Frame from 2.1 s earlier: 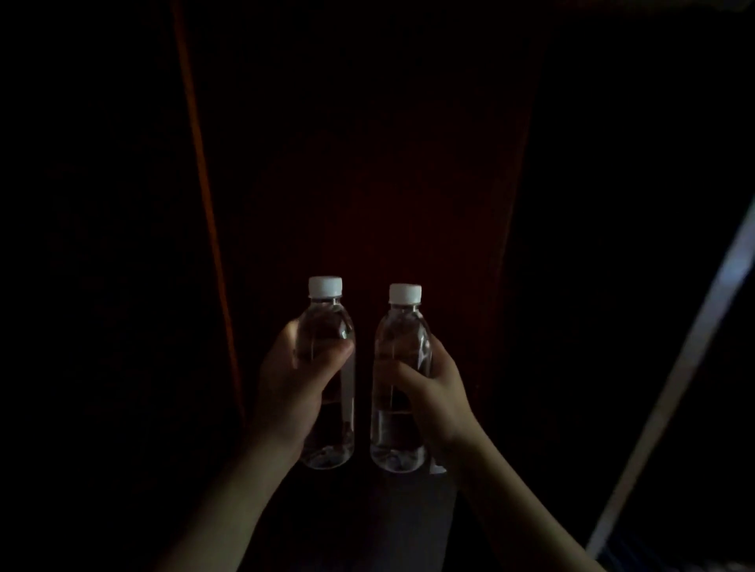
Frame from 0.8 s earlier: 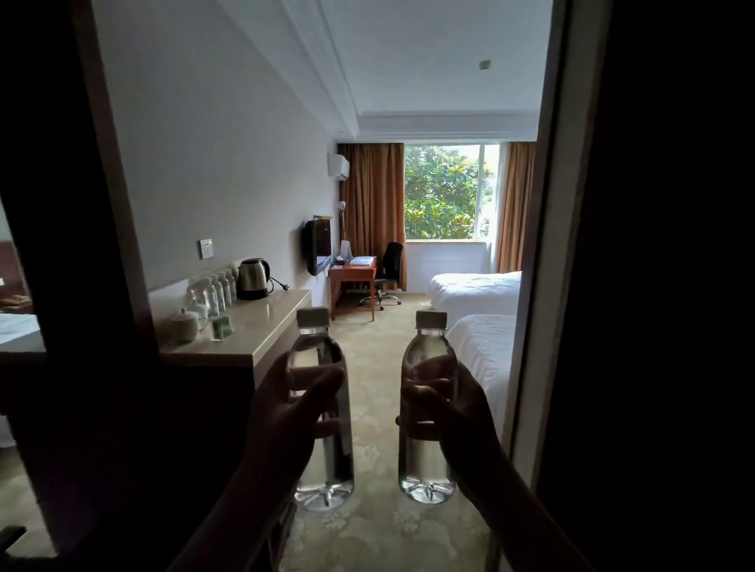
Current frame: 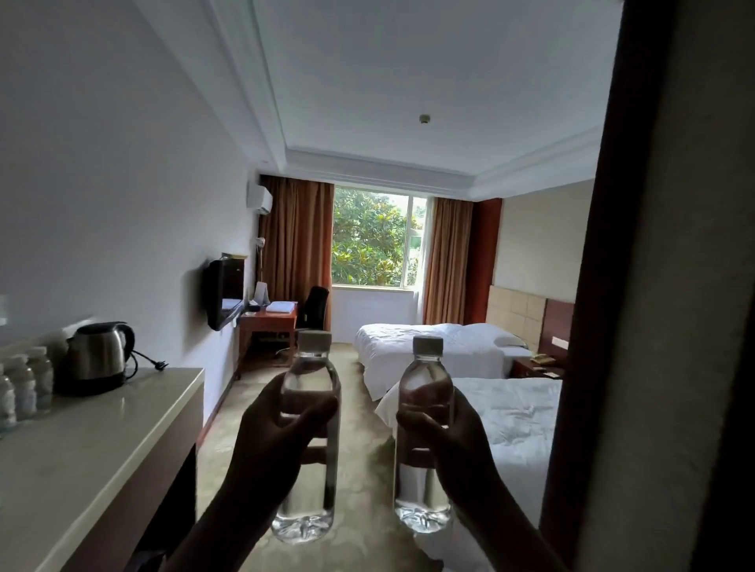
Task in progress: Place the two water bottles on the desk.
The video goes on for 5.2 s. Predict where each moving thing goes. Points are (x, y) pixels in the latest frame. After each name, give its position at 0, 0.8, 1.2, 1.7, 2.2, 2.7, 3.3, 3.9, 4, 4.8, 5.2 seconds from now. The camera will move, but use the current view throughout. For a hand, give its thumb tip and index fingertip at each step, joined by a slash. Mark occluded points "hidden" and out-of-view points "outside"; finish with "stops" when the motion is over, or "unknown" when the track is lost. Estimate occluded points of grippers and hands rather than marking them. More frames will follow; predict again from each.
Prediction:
clear water bottle with white cap: (308, 439) (333, 315) (313, 292) (325, 288) (328, 279) (318, 271) (322, 270) (313, 268) (312, 267) (317, 269) (300, 276)
clear water bottle with white cap: (425, 435) (378, 318) (354, 298) (358, 290) (354, 283) (342, 275) (339, 272) (327, 270) (325, 269) (327, 270) (309, 275)
left hand: (339, 405)/(323, 375) (348, 302)/(335, 296) (322, 287)/(317, 278) (332, 281)/(327, 279) (334, 275)/(329, 270) (323, 268)/(320, 265) (325, 267)/(323, 265) (316, 266)/(314, 264) (315, 265)/(313, 263) (320, 268)/(317, 266) (304, 276)/(300, 273)
right hand: (396, 418)/(408, 402) (367, 310)/(372, 308) (343, 292)/(350, 289) (350, 285)/(356, 284) (350, 279)/(352, 278) (337, 273)/(340, 272) (336, 269)/(337, 269) (324, 269)/(325, 268) (323, 268)/(324, 267) (324, 270)/(325, 269) (307, 275)/(308, 274)

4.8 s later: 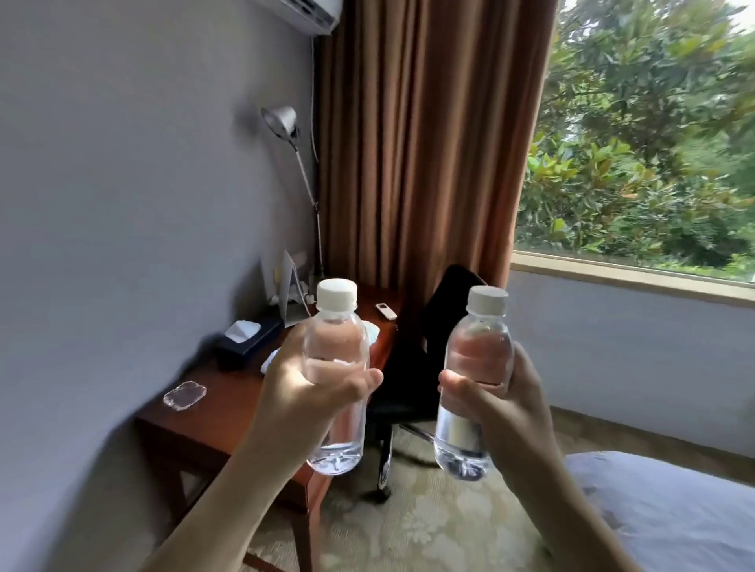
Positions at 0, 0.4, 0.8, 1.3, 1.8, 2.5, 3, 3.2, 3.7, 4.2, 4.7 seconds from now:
clear water bottle with white cap: (336, 380) (282, 337) (263, 348) (251, 394) (259, 413) (247, 412) (228, 405) (214, 400) (206, 396) stops
clear water bottle with white cap: (474, 384) (353, 324) (302, 338) (276, 378) (280, 406) (267, 400) (246, 391) (232, 382) (223, 380) stops
left hand: (375, 380)/(357, 328) (308, 335)/(285, 311) (284, 353)/(264, 331) (269, 399)/(251, 389) (279, 421)/(248, 412) (264, 422)/(243, 414) (245, 418)/(224, 408) (233, 412)/(210, 409) (221, 406)/(203, 409) stops
right hand: (443, 383)/(459, 354) (336, 328)/(345, 311) (287, 345)/(296, 328) (267, 394)/(272, 369) (278, 421)/(276, 407) (266, 413)/(269, 404) (250, 408)/(250, 397) (234, 400)/(235, 388) (223, 397)/(226, 386) stops

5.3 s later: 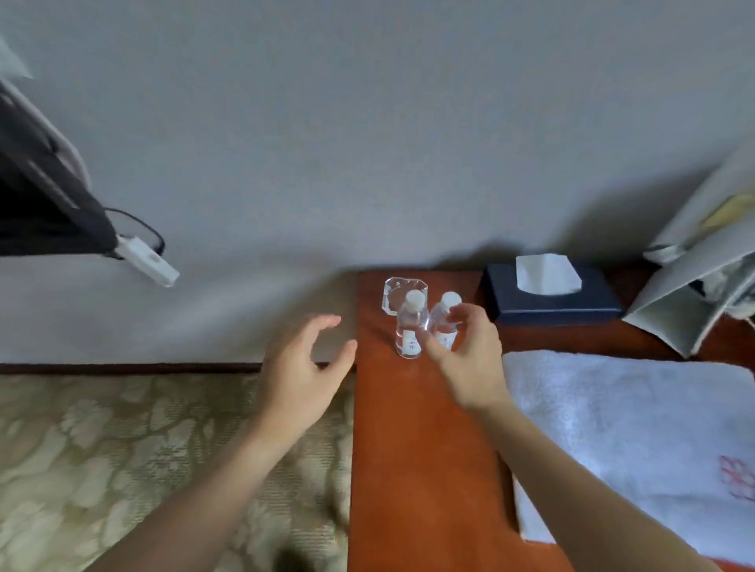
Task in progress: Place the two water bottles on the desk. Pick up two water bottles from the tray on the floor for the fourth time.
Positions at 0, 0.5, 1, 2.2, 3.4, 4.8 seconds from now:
right hand: (417, 330)/(447, 308) outside unknown

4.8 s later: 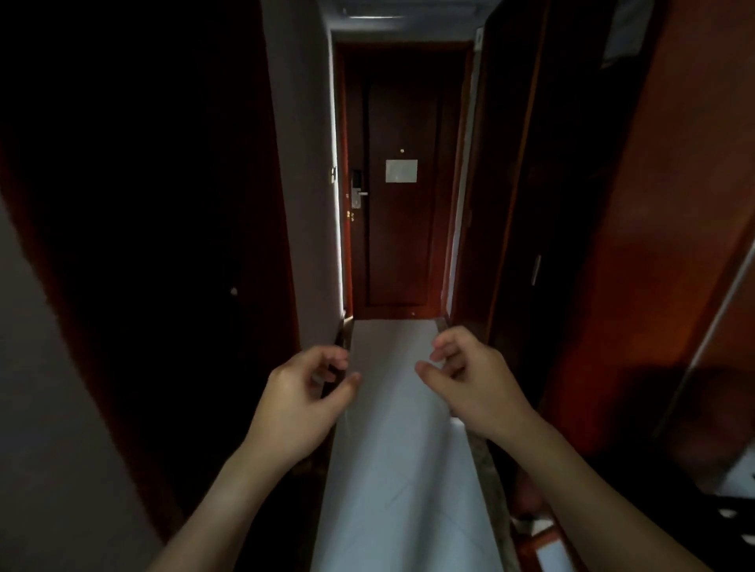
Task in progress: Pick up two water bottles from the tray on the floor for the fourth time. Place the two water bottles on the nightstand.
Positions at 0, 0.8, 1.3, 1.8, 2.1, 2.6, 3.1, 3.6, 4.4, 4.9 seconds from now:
water bottle with teal label: hidden (460, 384) (460, 384) (460, 384) (460, 384) (460, 384) (460, 384) (459, 384) (473, 271) (486, 170)
water bottle with teal label: hidden (476, 404) (476, 404) (476, 404) (476, 404) (476, 404) (476, 404) (477, 405) (488, 277) (498, 169)
left hand: (356, 377)/(352, 360) (407, 238)/(407, 235) (395, 214)/(394, 212) (428, 237)/(429, 232) (445, 260)/(446, 257) (458, 309)/(460, 312) (455, 372)/(460, 365) (458, 386)/(462, 382) unknown
right hand: (415, 364)/(428, 349) (429, 240)/(437, 238) (412, 215)/(415, 211) (444, 237)/(450, 236) (461, 266)/(465, 264) (466, 320)/(473, 321) (469, 385)/(481, 390) (470, 400)/(479, 405) unknown

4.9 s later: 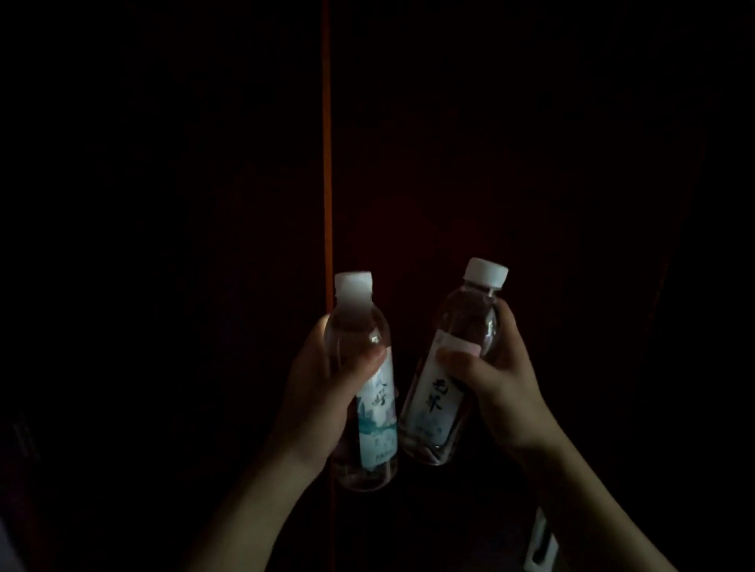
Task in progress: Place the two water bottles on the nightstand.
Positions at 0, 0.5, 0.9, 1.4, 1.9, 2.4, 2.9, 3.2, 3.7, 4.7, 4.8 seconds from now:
water bottle with teal label: (360, 382) (441, 373) hidden hidden hidden hidden hidden hidden hidden hidden hidden
water bottle with teal label: (453, 363) (549, 401) hidden hidden hidden hidden hidden hidden hidden hidden hidden
left hand: (386, 355)/(382, 317) (460, 331)/(480, 321) unknown
right hand: (443, 361)/(451, 312) (535, 377)/(550, 324) unknown

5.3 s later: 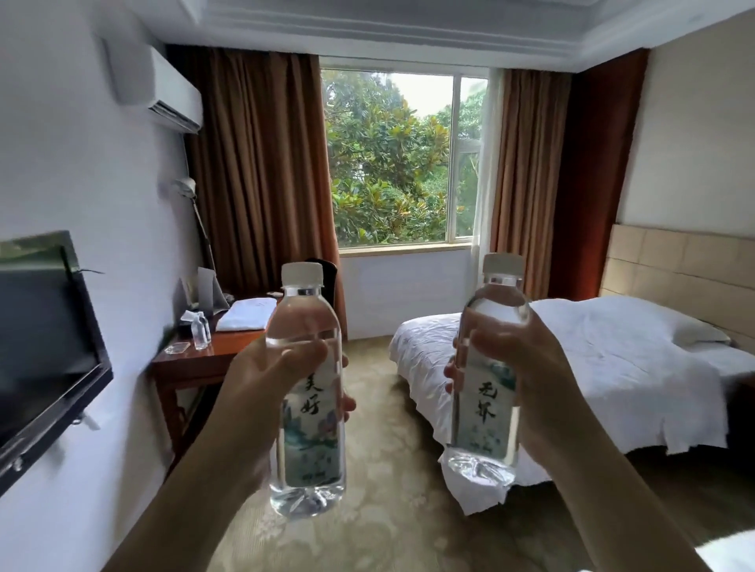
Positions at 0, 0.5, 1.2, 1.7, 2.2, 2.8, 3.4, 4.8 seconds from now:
water bottle with teal label: (306, 392) (365, 267) (521, 234) (599, 223) (680, 216) outside outside outside
water bottle with teal label: (490, 372) (444, 269) (566, 245) (653, 232) (722, 223) outside outside outside
left hand: (324, 353)/(335, 349) (375, 250)/(379, 254) (528, 224)/(538, 223) (608, 216)/(616, 215) (688, 211)/(696, 208) outside outside outside
right hand: (470, 334)/(465, 311) (434, 255)/(436, 247) (559, 236)/(573, 227) (647, 224)/(658, 219) (718, 215)/(729, 215) outside outside outside

